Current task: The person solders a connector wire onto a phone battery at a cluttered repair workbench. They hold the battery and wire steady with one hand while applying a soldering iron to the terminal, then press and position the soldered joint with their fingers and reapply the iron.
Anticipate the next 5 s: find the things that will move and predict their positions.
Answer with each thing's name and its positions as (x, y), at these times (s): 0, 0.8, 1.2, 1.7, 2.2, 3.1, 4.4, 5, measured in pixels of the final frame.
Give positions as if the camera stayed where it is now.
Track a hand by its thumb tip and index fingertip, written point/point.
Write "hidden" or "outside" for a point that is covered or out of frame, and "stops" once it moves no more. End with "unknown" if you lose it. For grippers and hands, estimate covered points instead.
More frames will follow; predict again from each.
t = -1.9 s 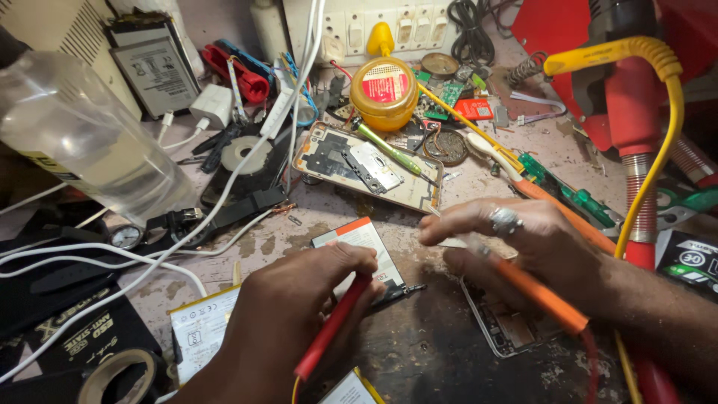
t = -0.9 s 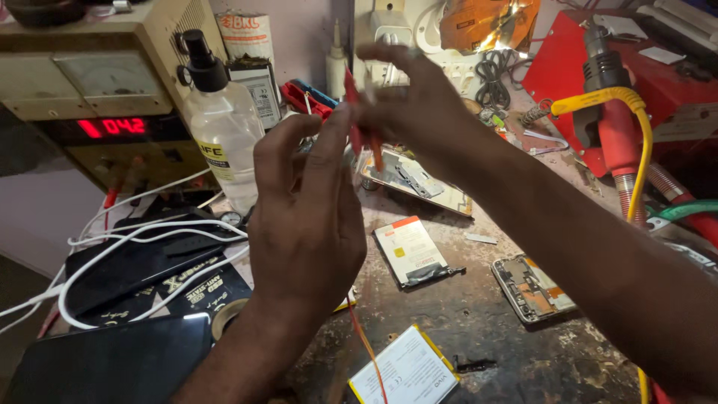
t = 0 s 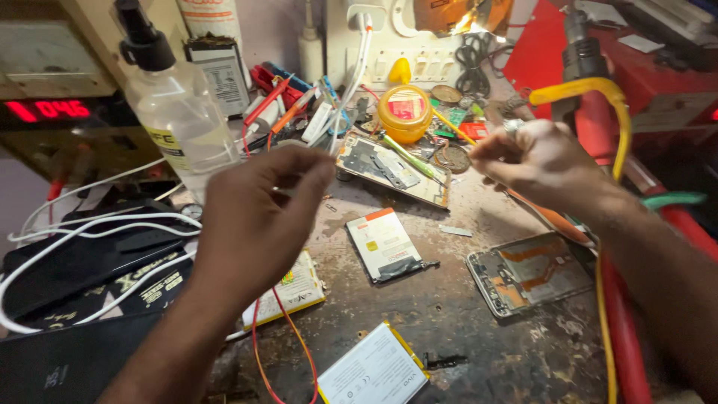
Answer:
white and orange Tessco battery: (384, 246) (403, 254) stops
small thin connector wire: hidden hidden hidden (365, 197) (372, 210) (378, 220) (382, 221) (387, 221)
left hand: (322, 177)/(327, 169) (299, 185)/(298, 182) (294, 182)/(292, 179) (369, 209)/(358, 180) (380, 225)/(378, 200) (381, 233)/(380, 199) (380, 230)/(378, 200) (367, 223)/(364, 203)
right hand: (475, 167)/(473, 157) (394, 257)/(385, 220) (321, 211)/(330, 203) (377, 199)/(379, 175) (392, 215)/(380, 202) (398, 220)/(400, 195) (395, 232)/(413, 215) (408, 213)/(430, 192)

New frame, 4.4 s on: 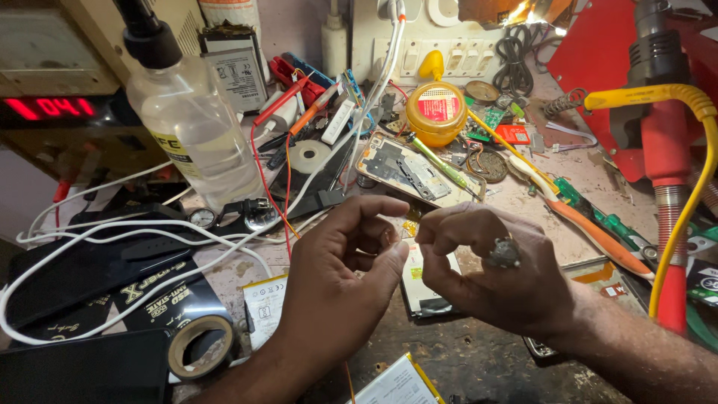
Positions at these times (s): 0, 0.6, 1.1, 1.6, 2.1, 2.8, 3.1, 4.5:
small thin connector wire: (408, 240) (414, 240) (418, 240) (421, 242) (425, 244) (422, 241) (423, 249) (424, 248)
left hand: (406, 251)/(404, 215) (390, 240)/(388, 217) (415, 249)/(413, 253) (402, 242)/(397, 237) (415, 267)/(419, 245) (407, 255)/(402, 243) (413, 258)/(405, 250) (415, 254)/(406, 258)
right hand: (422, 252)/(445, 237) (437, 230)/(465, 210) (425, 250)/(452, 239) (443, 248)/(468, 220) (437, 257)/(468, 228) (439, 259)/(464, 222) (439, 263)/(471, 234) (439, 264)/(463, 233)

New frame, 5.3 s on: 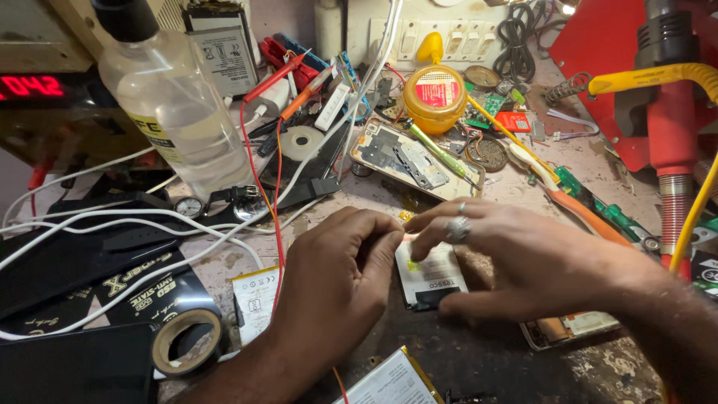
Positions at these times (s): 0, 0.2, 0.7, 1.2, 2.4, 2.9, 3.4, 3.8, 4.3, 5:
white and orange Tessco battery: (430, 269) (432, 271) (426, 251) (449, 261) (441, 287) (444, 300) stops
left hand: (395, 237)/(394, 230) (391, 241)/(391, 231) (387, 249)/(387, 241) (391, 264)/(394, 247) (377, 274)/(381, 265) (383, 271)/(385, 260) (380, 274)/(383, 263) (385, 273)/(383, 260) (381, 274)/(389, 258) (375, 287)/(387, 260)
right hand: (450, 303)/(417, 251) (437, 311)/(409, 253) (431, 248)/(441, 221) (435, 294)/(427, 226) (432, 293)/(416, 258) (429, 308)/(424, 268) stops

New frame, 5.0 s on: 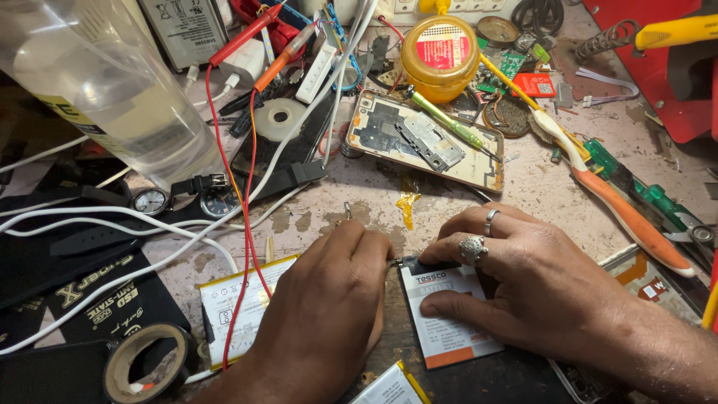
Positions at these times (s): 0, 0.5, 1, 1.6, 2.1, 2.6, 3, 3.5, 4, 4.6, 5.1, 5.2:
yellow soldering iron: (668, 34) (668, 34) (668, 34) (668, 34) (668, 34) (668, 34) (668, 34) (680, 28) outside (706, 51) (686, 64) (687, 65)
left hand: (370, 286)/(383, 256) (371, 284)/(385, 259) (374, 283)/(386, 256) (373, 283)/(385, 257) (367, 288)/(383, 256) (368, 286)/(382, 254) (360, 286)/(385, 246) (380, 293)/(385, 290) (389, 287)/(389, 283) (386, 272)/(392, 251) (377, 276)/(395, 247) (368, 282)/(396, 244)

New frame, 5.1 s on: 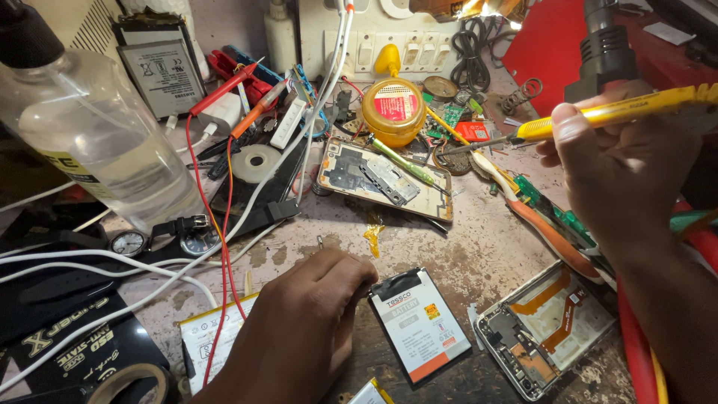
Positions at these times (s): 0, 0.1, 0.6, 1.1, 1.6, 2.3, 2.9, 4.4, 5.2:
yellow soldering iron: (572, 122) (573, 122) (590, 123) (576, 123) (655, 87) (441, 246) (441, 226) (438, 236) (577, 138)
small thin connector wire: hidden hidden hidden hidden hidden (394, 281) (407, 272) hidden hidden
left hand: (349, 303)/(364, 275) (340, 310)/(365, 272) (338, 303)/(360, 274) (332, 291)/(354, 274) (371, 290)/(367, 290) (397, 302)/(389, 288) (391, 283)/(391, 273) (367, 342)/(363, 325) (358, 309)/(350, 310)
right hand: (564, 105)/(569, 113) (567, 104)/(573, 114) (590, 111)/(605, 128) (566, 105)/(577, 119) (667, 137)/(600, 162) (428, 304)/(436, 290) (422, 286)/(441, 264) (413, 358)/(432, 275) (584, 146)/(586, 135)

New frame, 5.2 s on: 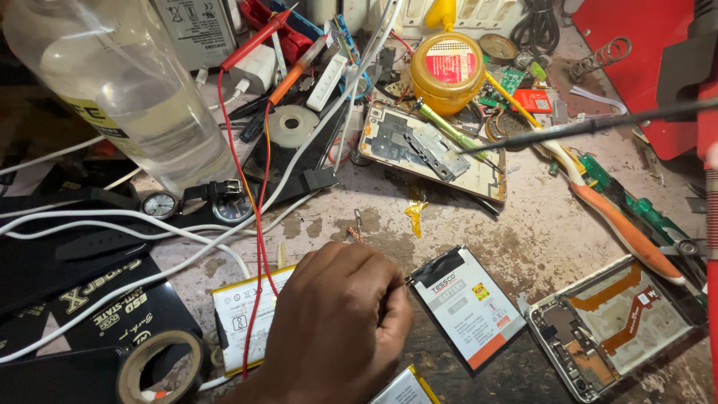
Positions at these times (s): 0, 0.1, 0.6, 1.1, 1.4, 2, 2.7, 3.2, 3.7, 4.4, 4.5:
yellow soldering iron: (662, 112) (684, 88) (664, 140) (619, 189) outside (704, 93) (671, 109) (709, 111) (696, 116) (686, 119) (685, 115)
right hand: (668, 122)/(671, 110) (650, 133)/(654, 125) (651, 137)/(655, 153) (635, 166)/(638, 171) (713, 111)/(704, 123) (670, 96)/(703, 83) (618, 105)/(640, 103) (665, 113)/(697, 103) (658, 114)/(706, 100) (641, 118)/(667, 103) (644, 112)/(669, 98)

